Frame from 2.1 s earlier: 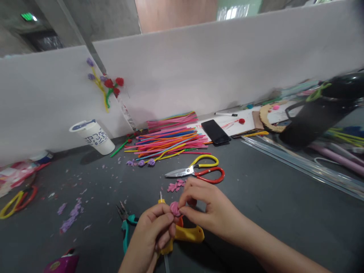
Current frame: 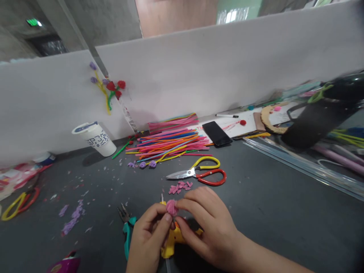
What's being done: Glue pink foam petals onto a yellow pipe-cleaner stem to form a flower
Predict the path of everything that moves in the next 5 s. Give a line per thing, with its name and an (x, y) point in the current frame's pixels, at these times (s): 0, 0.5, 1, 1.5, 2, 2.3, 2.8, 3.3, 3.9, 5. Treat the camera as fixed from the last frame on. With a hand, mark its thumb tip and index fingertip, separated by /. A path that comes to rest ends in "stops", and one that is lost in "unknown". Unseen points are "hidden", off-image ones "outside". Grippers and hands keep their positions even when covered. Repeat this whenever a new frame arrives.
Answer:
pink foam flower on yellow pipe-cleaner stem: (172, 207) (171, 207) (172, 207) (172, 217) (174, 220) (173, 222) (174, 222) (174, 221) (173, 205) (173, 206)
left hand: (175, 211)/(175, 215) (175, 215)/(178, 215) (174, 216)/(178, 217) (175, 222)/(180, 220) (174, 230)/(181, 226) (173, 230)/(180, 228) (174, 230)/(181, 230) (177, 226)/(180, 227) (176, 208)/(176, 224) (173, 214)/(177, 225)
right hand: (182, 214)/(175, 208) (183, 214)/(175, 207) (183, 211)/(176, 210) (185, 226)/(175, 219) (192, 232)/(179, 227) (191, 230)/(182, 230) (190, 230)/(178, 228) (186, 227)/(179, 223) (181, 204)/(175, 202) (180, 204)/(177, 207)

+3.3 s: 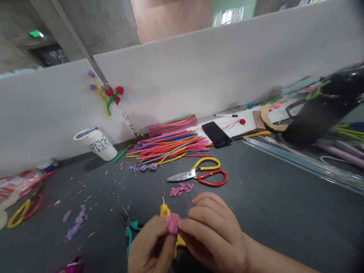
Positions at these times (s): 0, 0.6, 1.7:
pink foam flower on yellow pipe-cleaner stem: (173, 224) (173, 208) (173, 209)
left hand: (176, 230)/(180, 230) (176, 210)/(177, 227) (173, 217)/(178, 228)
right hand: (185, 229)/(178, 226) (181, 206)/(175, 205) (180, 207)/(176, 210)

